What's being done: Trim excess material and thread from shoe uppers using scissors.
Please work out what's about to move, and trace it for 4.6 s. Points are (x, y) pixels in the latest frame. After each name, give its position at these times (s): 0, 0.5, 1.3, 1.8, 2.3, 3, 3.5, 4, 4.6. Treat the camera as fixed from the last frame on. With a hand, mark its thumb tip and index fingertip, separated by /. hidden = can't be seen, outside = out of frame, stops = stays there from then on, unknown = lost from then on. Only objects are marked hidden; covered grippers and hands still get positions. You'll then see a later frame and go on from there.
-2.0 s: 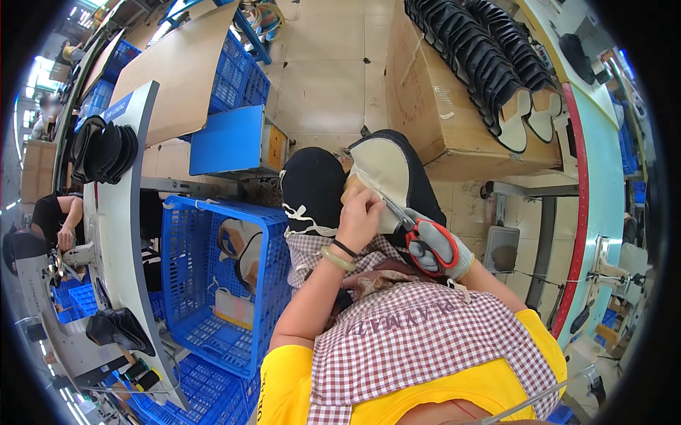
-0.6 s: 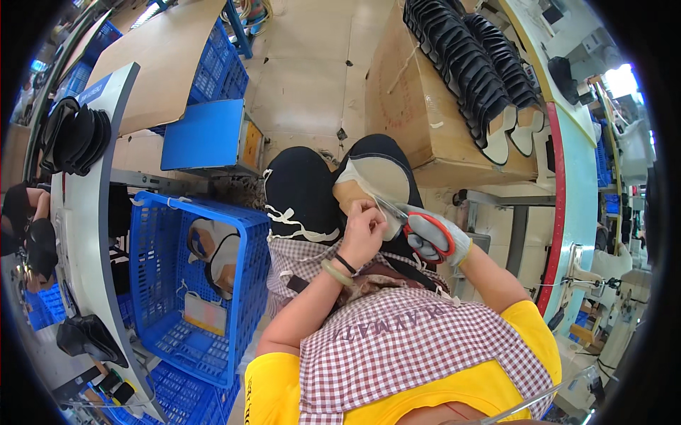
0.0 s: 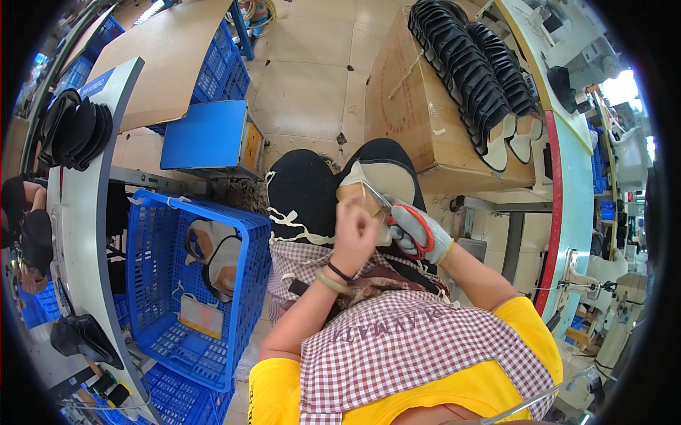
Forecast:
red-handled scissors: (393, 214) (414, 226) (408, 212) (404, 198) (401, 184) (385, 178) (380, 184) (374, 202) (399, 221)
black shoe upper with cream lining: (375, 191) (383, 180) (376, 179) (378, 179) (378, 178) (374, 173) (362, 168) (358, 158) (382, 186)
left hand: (381, 230)/(375, 227) (369, 194)/(371, 182) (359, 169)/(358, 172) (365, 177)/(364, 176) (371, 188)/(369, 189) (345, 151)/(335, 152) (343, 158)/(348, 163) (353, 192)/(352, 196) (385, 240)/(380, 242)
right hand: (397, 208)/(391, 217) (425, 223)/(407, 233) (418, 205)/(405, 216) (408, 196)/(393, 185) (401, 185)/(390, 185) (384, 174)/(375, 174) (386, 179)/(370, 180) (391, 195)/(362, 192) (415, 222)/(386, 206)

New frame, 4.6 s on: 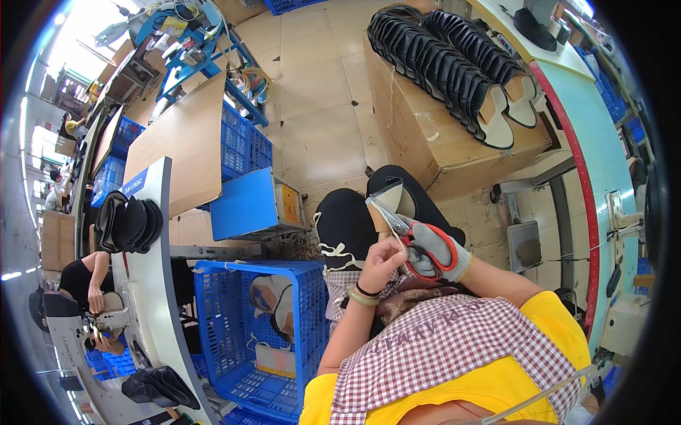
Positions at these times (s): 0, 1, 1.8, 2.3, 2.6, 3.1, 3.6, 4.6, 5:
red-handled scissors: (408, 234) (454, 190) (535, 157) (534, 130) (538, 118) hidden hidden (406, 149) (391, 147)
black shoe upper with cream lining: (388, 208) (410, 199) (482, 125) (517, 109) hidden hidden hidden (525, 108) (525, 108)
black shoe upper with cream lining: (285, 313) hidden hidden hidden hidden (297, 315) (286, 304) (387, 201) (386, 199)
left hand: (405, 254)/(402, 257) (406, 233)/(413, 225) (426, 137)/(415, 97) (253, 234)/(246, 228) (269, 300)/(267, 301) (293, 326)/(290, 335) (268, 319)/(269, 320) (347, 213)/(355, 213) (387, 242)/(375, 231)
right hand: (419, 231)/(395, 224) (441, 201)/(438, 178) (517, 149)/(534, 130) (529, 129)/(540, 125) (539, 115)/(541, 121) (575, 146)/(571, 137) (511, 114)/(506, 97) (403, 148)/(407, 134) (386, 152)/(393, 144)

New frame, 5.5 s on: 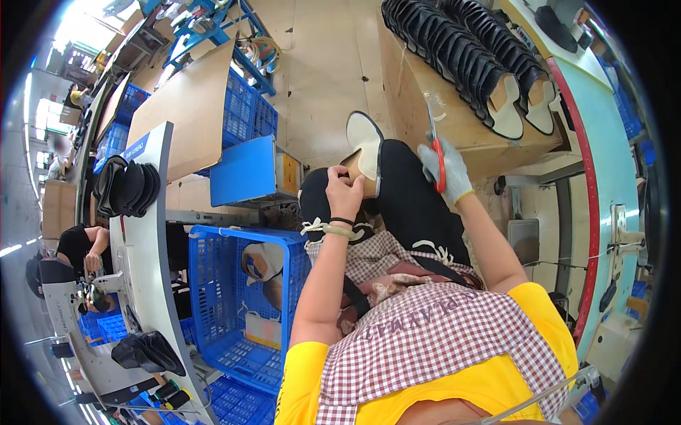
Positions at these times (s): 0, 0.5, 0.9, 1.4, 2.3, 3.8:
red-handled scissors: (436, 146) (423, 206) (406, 206) (399, 206) (403, 204) (431, 214)
black shoe upper with cream lining: (363, 157) (364, 153) (360, 154) (362, 152) (377, 158) (388, 187)
left hand: (361, 176)/(345, 170) (364, 185)/(366, 183) (359, 190)/(359, 189) (359, 186)/(358, 184) (387, 211)/(388, 213) (397, 206)/(394, 205)
right hand: (423, 150)/(428, 140) (432, 206)/(414, 197) (410, 203)/(393, 196) (406, 198)/(389, 204) (413, 193)/(403, 210) (437, 207)/(420, 207)

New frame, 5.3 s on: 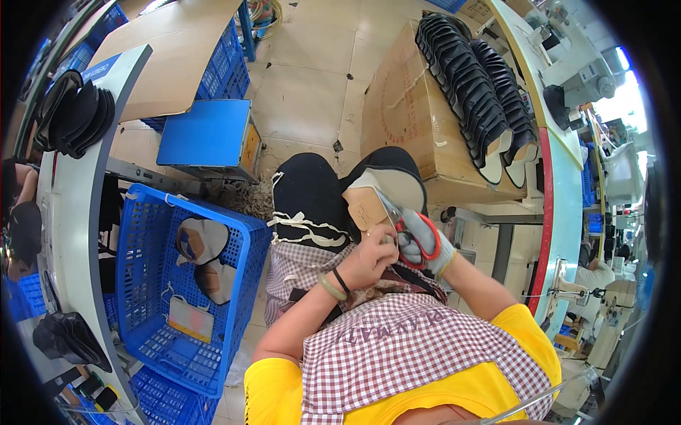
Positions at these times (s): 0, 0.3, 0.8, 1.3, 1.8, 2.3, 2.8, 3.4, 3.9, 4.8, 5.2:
red-handled scissors: (401, 223) (410, 235) (407, 227) (404, 224) (404, 222) (408, 203) (391, 194) (387, 188) (385, 187) (377, 210) (430, 219)
black shoe upper with cream lining: (383, 199) (390, 207) (392, 204) (389, 187) (386, 189) (385, 191) (389, 187) (377, 179) (373, 177) (358, 171) (394, 196)
left hand: (392, 260)/(392, 257) (387, 265)/(384, 263) (379, 202)/(380, 196) (375, 193)/(378, 185) (374, 189)/(370, 191) (378, 192)/(373, 193) (379, 206)/(374, 206) (357, 162)/(346, 156) (351, 157)/(345, 159) (353, 198)/(353, 202) (394, 255)/(391, 255)
right hand: (409, 213)/(399, 228) (426, 226)/(409, 242) (423, 217)/(406, 232) (413, 220)/(406, 229) (410, 219)/(395, 212) (410, 208)/(398, 195) (394, 191)/(383, 186) (386, 187)/(376, 180) (386, 186)/(376, 178) (394, 205)/(368, 205) (447, 214)/(432, 227)

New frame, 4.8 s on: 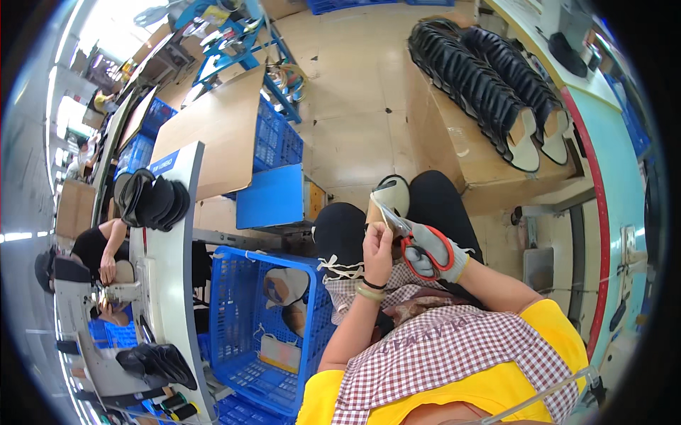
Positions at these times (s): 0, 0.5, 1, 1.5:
red-handled scissors: (408, 234) (463, 231) (466, 228) (484, 200)
black shoe upper with cream lining: (388, 204) (428, 217) (430, 216) (459, 223)
left hand: (389, 228)/(390, 231) (437, 271)/(436, 271) (322, 229)/(316, 214) (443, 253)/(454, 250)
right hand: (419, 226)/(401, 232) (480, 221)/(466, 237) (475, 224)/(461, 233) (478, 207)/(469, 193)

